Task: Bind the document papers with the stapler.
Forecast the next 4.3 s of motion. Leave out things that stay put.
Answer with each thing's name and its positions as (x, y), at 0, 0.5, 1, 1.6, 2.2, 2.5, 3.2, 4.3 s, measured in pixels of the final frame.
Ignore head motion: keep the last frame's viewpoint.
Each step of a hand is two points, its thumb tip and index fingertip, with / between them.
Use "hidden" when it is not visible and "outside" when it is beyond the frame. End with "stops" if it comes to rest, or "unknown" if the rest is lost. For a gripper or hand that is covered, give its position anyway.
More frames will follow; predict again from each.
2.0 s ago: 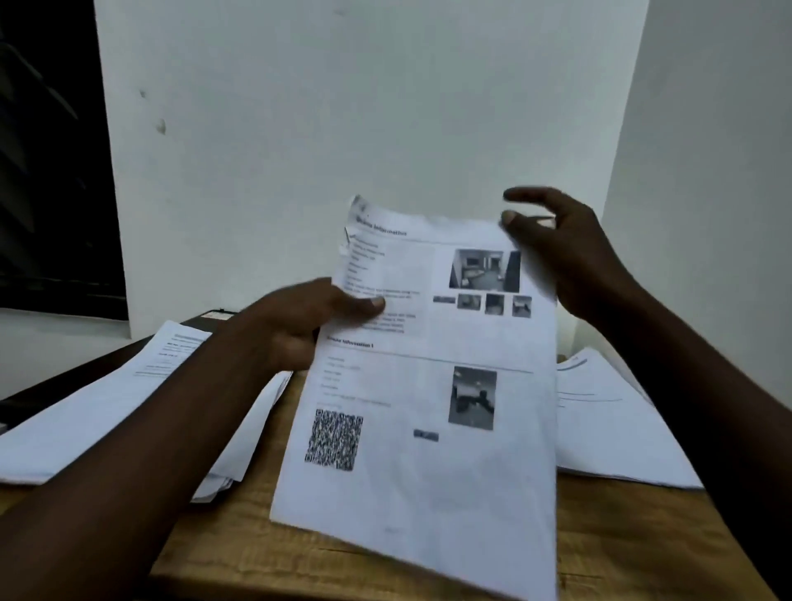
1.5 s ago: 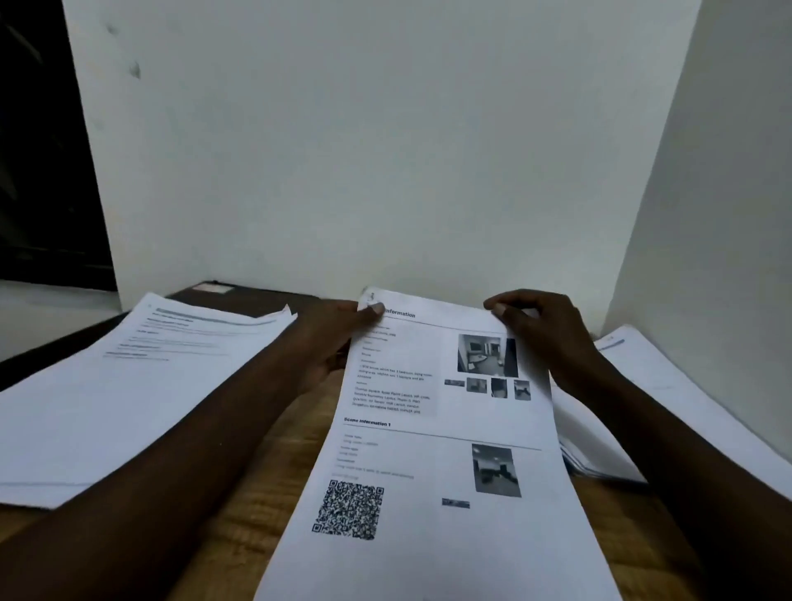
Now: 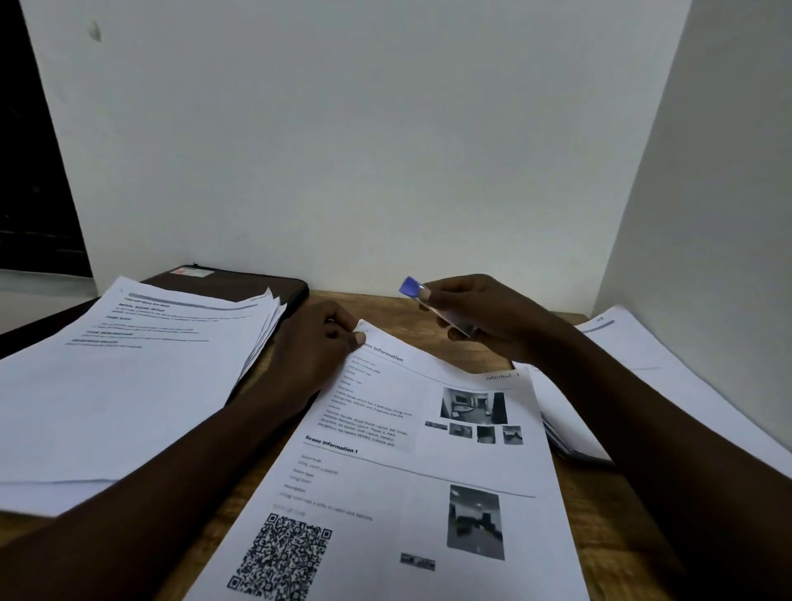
small blue and metal stapler: (433, 306) (408, 318) (394, 339) (407, 331) (400, 331) (399, 331) (389, 325) (441, 346)
left hand: (364, 335)/(354, 336) (366, 334)/(357, 337) (369, 331)/(361, 335) (372, 331)/(364, 337) (373, 329)/(361, 332) (400, 363)/(390, 327) (383, 334)/(365, 330) (372, 322)/(371, 330)
right hand: (420, 295)/(418, 312) (408, 325)/(395, 304) (405, 336)/(388, 319) (409, 337)/(396, 315) (402, 326)/(389, 315) (406, 326)/(391, 310) (411, 318)/(386, 306) (441, 311)/(448, 295)

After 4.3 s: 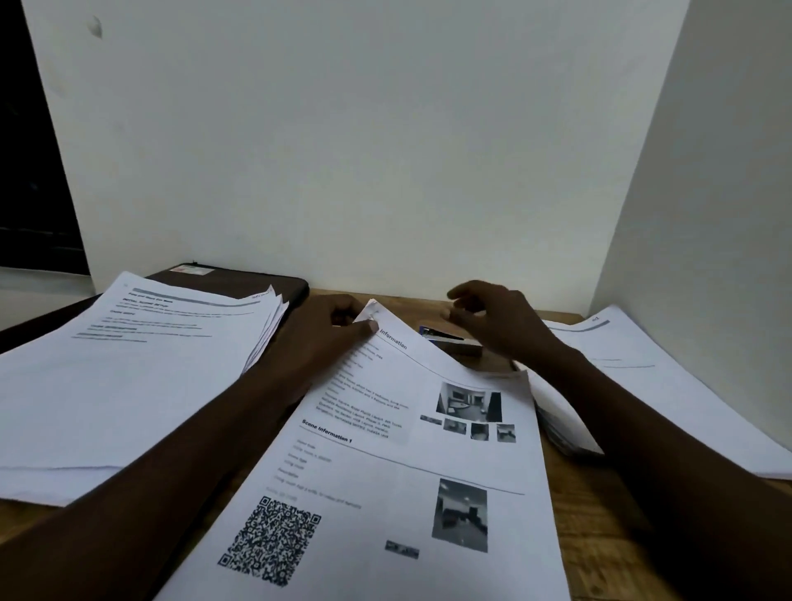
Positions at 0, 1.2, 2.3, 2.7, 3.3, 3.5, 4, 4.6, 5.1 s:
paper stack with photos and QR code: (396, 456) (626, 382) (610, 386) stops
paper stack with printed text: (130, 374) (130, 374) (130, 374) (130, 374) (135, 383) (161, 385) (309, 264) (451, 236) (461, 228)
left hand: (376, 320)/(375, 328) (547, 343)/(540, 333) (559, 333)/(528, 311) (334, 292)/(312, 295) (103, 321)/(67, 312) (115, 311)/(86, 327) (257, 240)/(267, 222) (392, 198)/(385, 171) (400, 213)/(394, 183)
right hand: (442, 310)/(448, 295) (689, 352)/(682, 320) (621, 341)/(625, 317) (375, 302)/(404, 306) (220, 334)/(239, 336) (238, 363)/(245, 352) (400, 251)/(385, 236) (508, 196)/(503, 179) (512, 208)/(511, 185)

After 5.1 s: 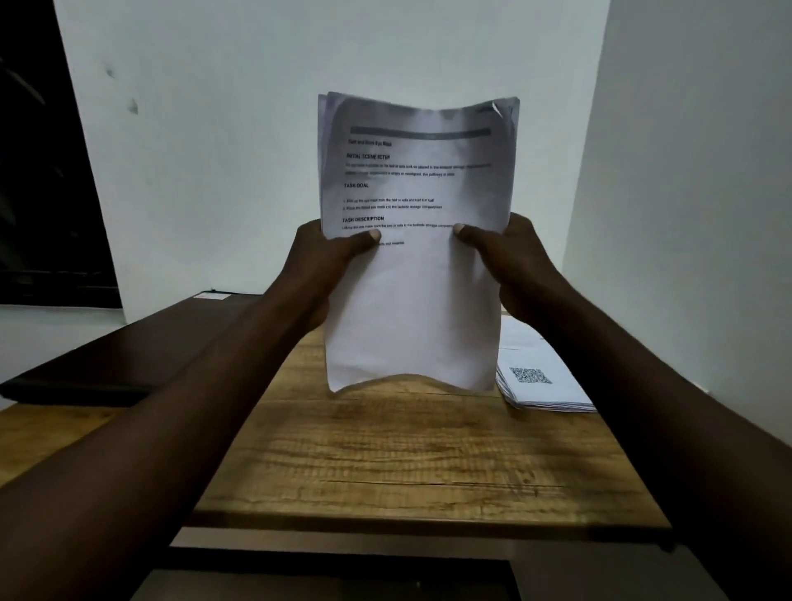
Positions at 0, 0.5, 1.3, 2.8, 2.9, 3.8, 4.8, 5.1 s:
paper stack with printed text: (416, 245) (419, 276) (414, 397) (395, 408) (397, 407) (395, 405) (388, 400) (394, 405)
left hand: (379, 238)/(373, 217) (385, 276)/(382, 260) (371, 305)/(381, 309) (348, 296)/(356, 299) (348, 296)/(355, 299) (344, 292)/(352, 291) (333, 289)/(338, 288) (345, 289)/(352, 290)
right hand: (458, 229)/(458, 213) (455, 269)/(451, 258) (448, 295)/(447, 293) (453, 300)/(465, 292) (455, 298)/(465, 298) (460, 290)/(476, 281) (440, 278)/(430, 311) (449, 300)/(477, 285)

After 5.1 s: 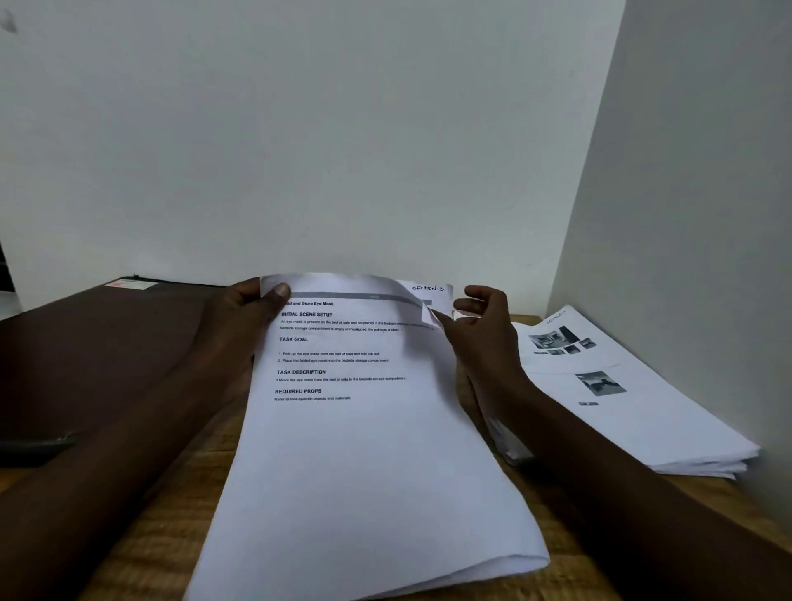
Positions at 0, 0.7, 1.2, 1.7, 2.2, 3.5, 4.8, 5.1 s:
paper stack with printed text: (359, 419) (354, 417) (356, 415) (353, 420) (348, 412) (352, 406) (366, 250) (373, 259)
left hand: (289, 288)/(299, 289) (280, 289)/(288, 284) (283, 285)/(293, 284) (286, 288)/(296, 286) (271, 284)/(281, 283) (271, 283)/(280, 284) (297, 172)/(298, 148) (313, 212)/(316, 193)
right hand: (428, 306)/(465, 286) (436, 297)/(435, 297) (429, 292)/(460, 284) (435, 296)/(452, 278) (435, 272)/(429, 320) (420, 273)/(412, 307) (422, 160)/(425, 139) (437, 177)/(428, 169)

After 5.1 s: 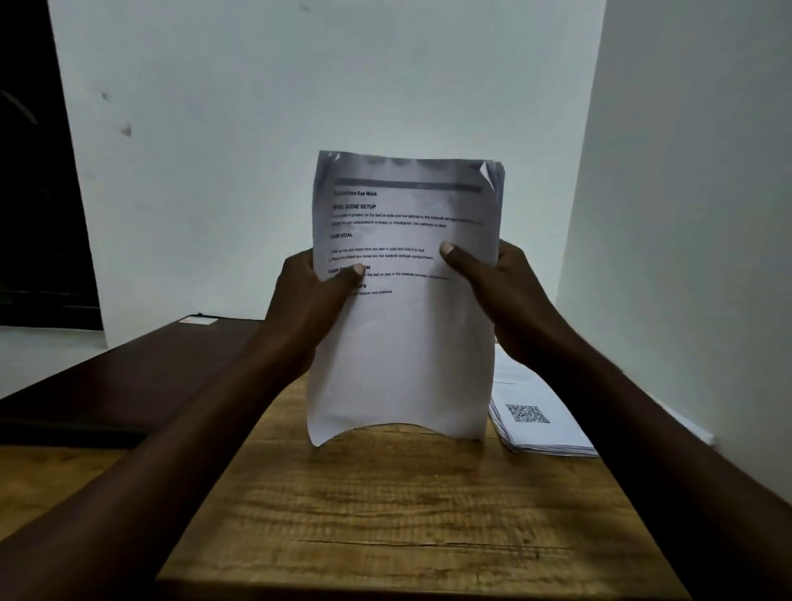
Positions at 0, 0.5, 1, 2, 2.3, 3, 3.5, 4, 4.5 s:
paper stack with printed text: (405, 295) (399, 313) (388, 423) (356, 431) (358, 429) (361, 444) (360, 448) stops
small blue and metal stapler: hidden hidden hidden hidden hidden (374, 343) (361, 355) stops
left hand: (364, 264)/(366, 252) (354, 280)/(360, 263) (341, 351)/(352, 350) (310, 355)/(314, 354) (316, 353)/(321, 352) (336, 360)/(330, 367) (337, 360)/(342, 371) (352, 363)/(336, 379) (362, 366)/(355, 360)
right hand: (446, 240)/(440, 235) (464, 187)/(448, 196) (438, 323)/(424, 325) (418, 371)/(428, 373) (415, 361)/(428, 375) (352, 360)/(356, 335) (338, 367)/(341, 341) (341, 361)/(345, 344) (353, 358)/(349, 343)

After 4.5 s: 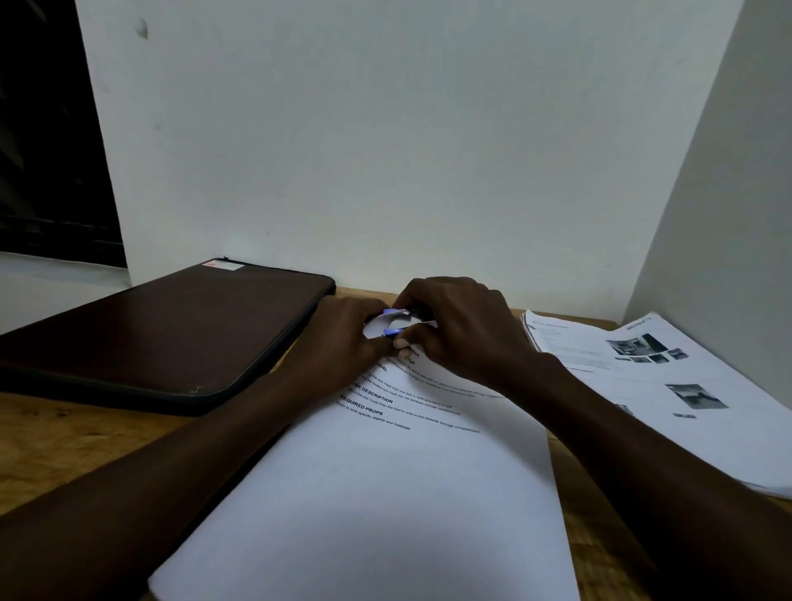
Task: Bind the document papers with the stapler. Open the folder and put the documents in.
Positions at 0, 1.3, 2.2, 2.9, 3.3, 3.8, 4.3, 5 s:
paper stack with printed text: (403, 441) (409, 450) (428, 374) (568, 374) (681, 366) (657, 404) (643, 399) (653, 363)
small blue and metal stapler: (406, 322) (463, 339) hidden hidden (483, 337) (483, 337) (483, 337) (472, 317)
left hand: (411, 336)/(401, 327) (384, 320)/(389, 324) (324, 245)/(327, 259) (491, 351)/(499, 320) (575, 333)/(562, 268) (595, 391)/(595, 362) (614, 369)/(591, 332) (452, 302)/(454, 291)
right hand: (400, 325)/(396, 306) (468, 343)/(461, 327) (509, 333)/(504, 333) (647, 373)/(643, 336) (779, 354)/(754, 300) (726, 408)/(714, 403) (662, 345)/(645, 327) (473, 321)/(472, 313)

